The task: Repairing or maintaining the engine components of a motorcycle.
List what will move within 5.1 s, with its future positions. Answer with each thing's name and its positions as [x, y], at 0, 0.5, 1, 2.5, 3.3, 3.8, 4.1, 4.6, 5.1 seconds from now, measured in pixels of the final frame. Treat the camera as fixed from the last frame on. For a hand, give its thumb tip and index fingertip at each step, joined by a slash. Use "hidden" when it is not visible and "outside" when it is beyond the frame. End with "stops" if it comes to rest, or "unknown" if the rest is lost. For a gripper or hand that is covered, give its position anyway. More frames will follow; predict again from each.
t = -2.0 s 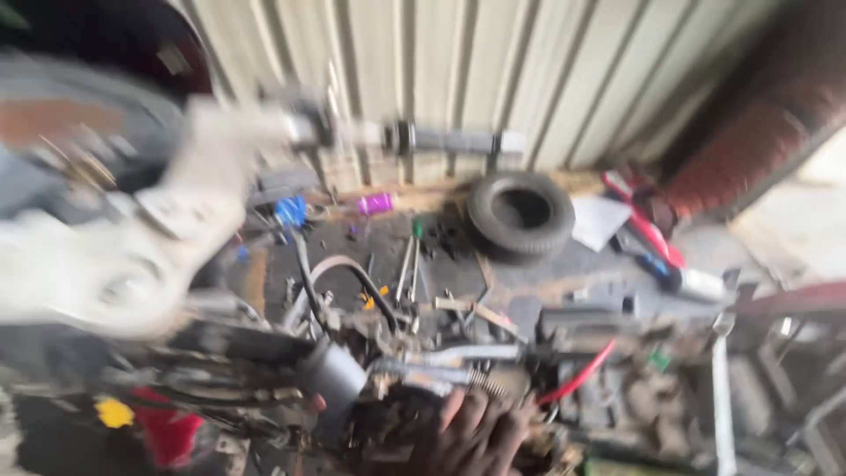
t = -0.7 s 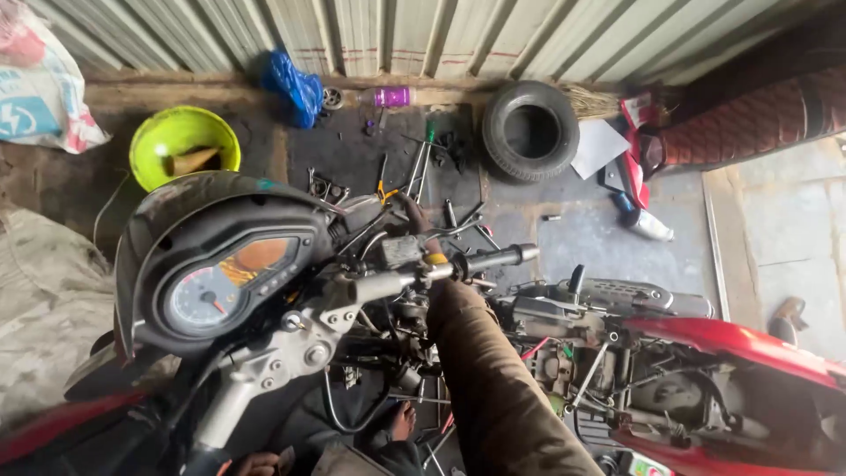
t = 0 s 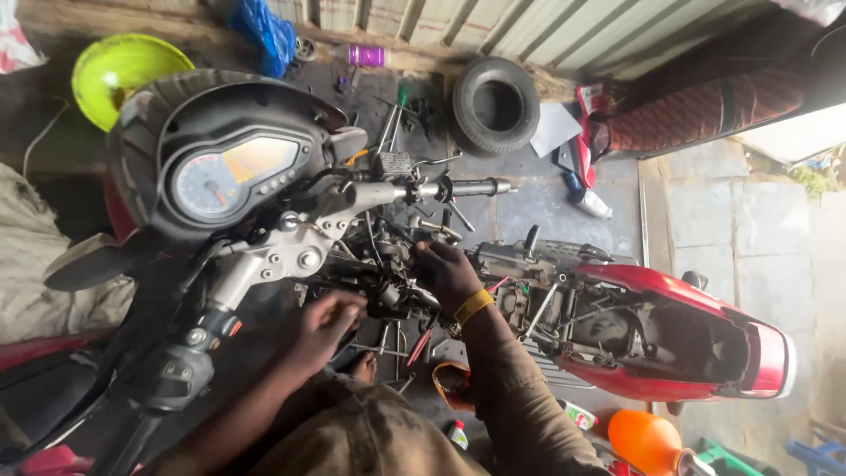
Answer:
thin black control cable: hidden [407, 237] [396, 231] [374, 198] [351, 190] [350, 187] [355, 192] [368, 202] hidden
left hand: [354, 306]/[360, 301] [402, 227]/[405, 232] [401, 234]/[407, 235] [386, 232]/[386, 238] [375, 228]/[372, 226] [372, 231]/[371, 225] [367, 235]/[370, 232] [380, 239]/[381, 240] [377, 266]/[377, 267]
right hand: [419, 241]/[413, 250] [415, 245]/[406, 247] [422, 248]/[416, 253] [393, 215]/[389, 207] [377, 218]/[372, 218] [380, 215]/[373, 214] [378, 222]/[374, 217] [388, 234]/[377, 231] [437, 264]/[429, 264]

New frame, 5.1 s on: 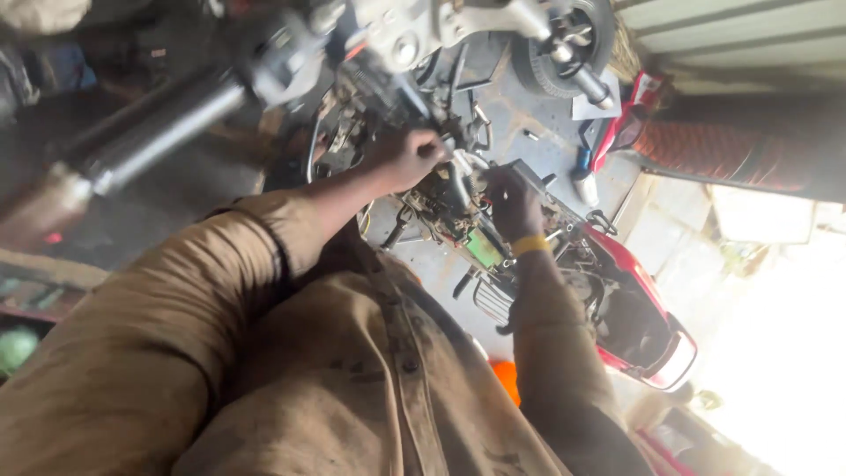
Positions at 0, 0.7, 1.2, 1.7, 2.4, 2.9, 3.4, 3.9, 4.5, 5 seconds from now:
left hand: [443, 154]/[437, 155] [479, 203]/[486, 195] [483, 188]/[499, 185] [449, 199]/[474, 193] [443, 209]/[452, 201] [446, 209]/[463, 204] [445, 212]/[463, 210] stops
right hand: [495, 184]/[486, 179] [396, 290]/[394, 281] [375, 290]/[371, 287] [354, 193]/[354, 185] [397, 243]/[413, 236] [422, 226]/[443, 216] [430, 226]/[451, 223] stops

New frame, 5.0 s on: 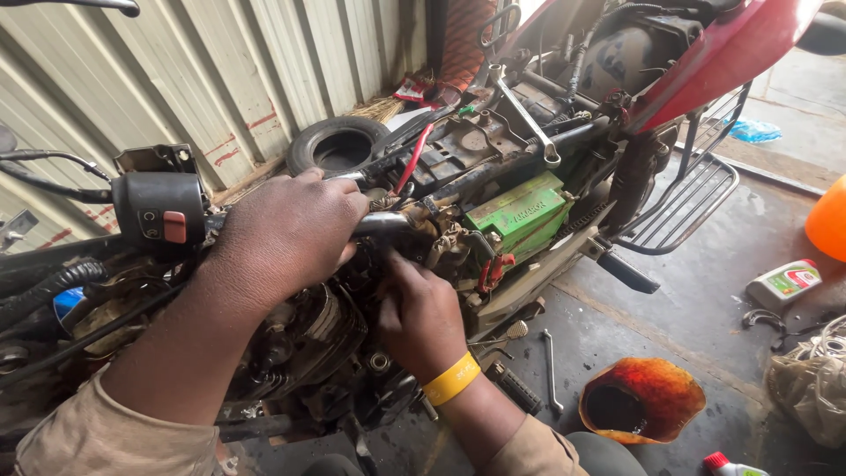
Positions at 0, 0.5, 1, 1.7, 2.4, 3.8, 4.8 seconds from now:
left hand: [348, 249]/[350, 212] [345, 251]/[348, 217] [339, 245]/[350, 215] [332, 220]/[349, 213] [328, 253]/[347, 208] [364, 290]/[368, 285] [336, 302]/[318, 320]
right hand: [398, 290]/[388, 246] [402, 287]/[392, 248] [397, 288]/[386, 248] [381, 254]/[381, 259] [377, 282]/[364, 266] [376, 260]/[385, 269] [370, 304]/[348, 261]

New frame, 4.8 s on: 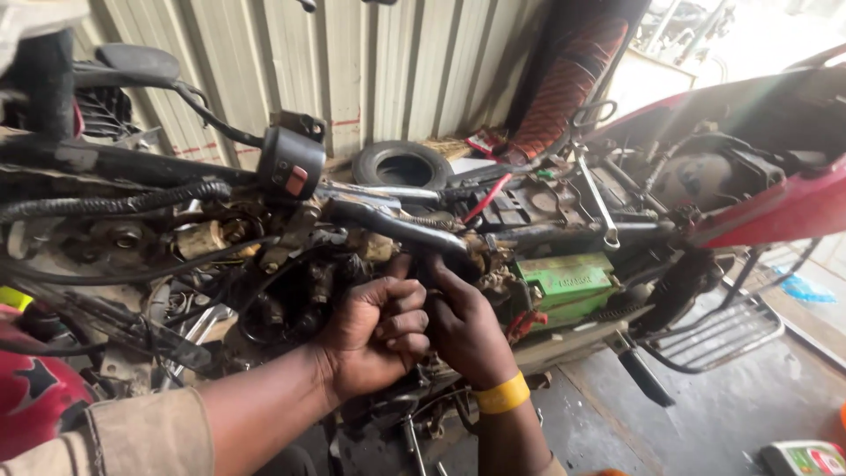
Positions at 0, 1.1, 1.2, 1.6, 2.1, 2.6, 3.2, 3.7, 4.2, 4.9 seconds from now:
left hand: [410, 280]/[388, 290] [407, 245]/[414, 264] [405, 242]/[413, 260] [405, 237]/[405, 263] [408, 240]/[414, 263] [407, 239]/[409, 266] [404, 242]/[413, 261] [412, 257]/[413, 251] [406, 250]/[417, 254] [399, 244]/[408, 247]
right hand: [432, 297]/[425, 251] [426, 272]/[427, 236] [423, 279]/[423, 236] [428, 287]/[416, 254] [421, 301]/[434, 238] [419, 308]/[436, 249] [420, 307]/[443, 245] [413, 297]/[429, 247] [420, 299]/[427, 240] [425, 284]/[418, 239]

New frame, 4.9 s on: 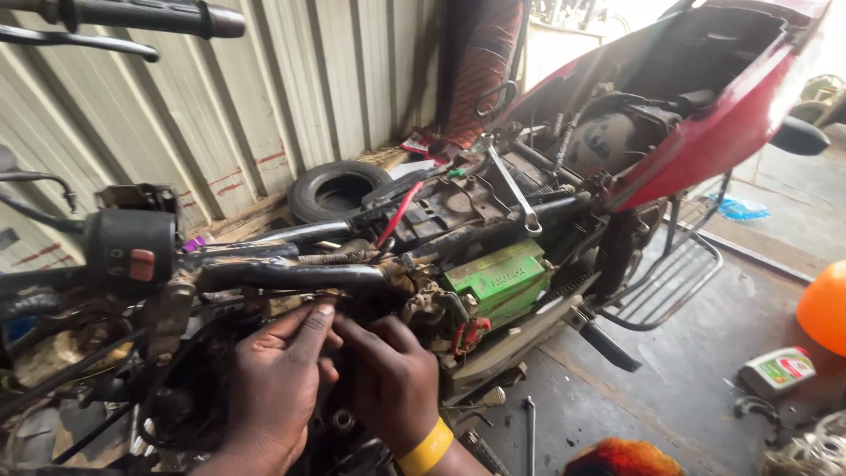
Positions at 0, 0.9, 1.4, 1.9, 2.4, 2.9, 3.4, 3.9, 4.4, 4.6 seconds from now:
left hand: [325, 312]/[338, 310] [321, 309]/[339, 309] [317, 309]/[336, 308] [327, 317]/[333, 306] [317, 334]/[330, 313] [322, 325]/[323, 313] [317, 323]/[320, 309] [320, 331]/[315, 315] [323, 340]/[320, 328] [326, 344]/[322, 332]
right hand: [362, 349]/[341, 305] [352, 359]/[345, 292] [352, 359]/[342, 301] [339, 334]/[347, 293] [350, 334]/[357, 313] [356, 369]/[348, 310] [363, 377]/[341, 320] [350, 385]/[336, 323] [367, 389]/[358, 321] [375, 390]/[367, 329]

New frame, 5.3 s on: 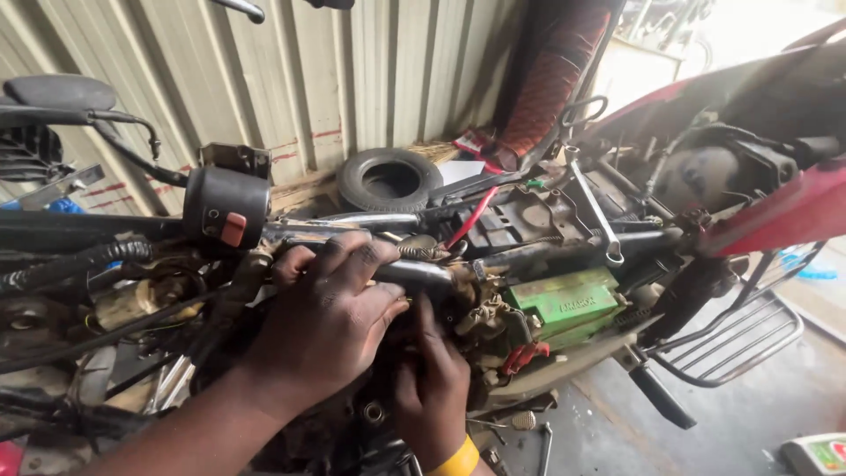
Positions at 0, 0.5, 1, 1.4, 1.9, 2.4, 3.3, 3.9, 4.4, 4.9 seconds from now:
left hand: [398, 312]/[394, 299] [401, 308]/[394, 299] [404, 309]/[398, 299] [403, 312]/[398, 299] [404, 308]/[399, 296] [404, 308]/[398, 296] [397, 307]/[406, 287] [392, 296]/[399, 283] [407, 344]/[405, 312] [414, 342]/[409, 297]
right hand: [414, 363]/[420, 292] [432, 360]/[419, 304] [434, 360]/[438, 298] [430, 362]/[425, 297] [443, 358]/[433, 297] [438, 349]/[426, 294] [423, 348]/[410, 292] [416, 365]/[402, 298] [421, 356]/[409, 297] [428, 350]/[417, 292]

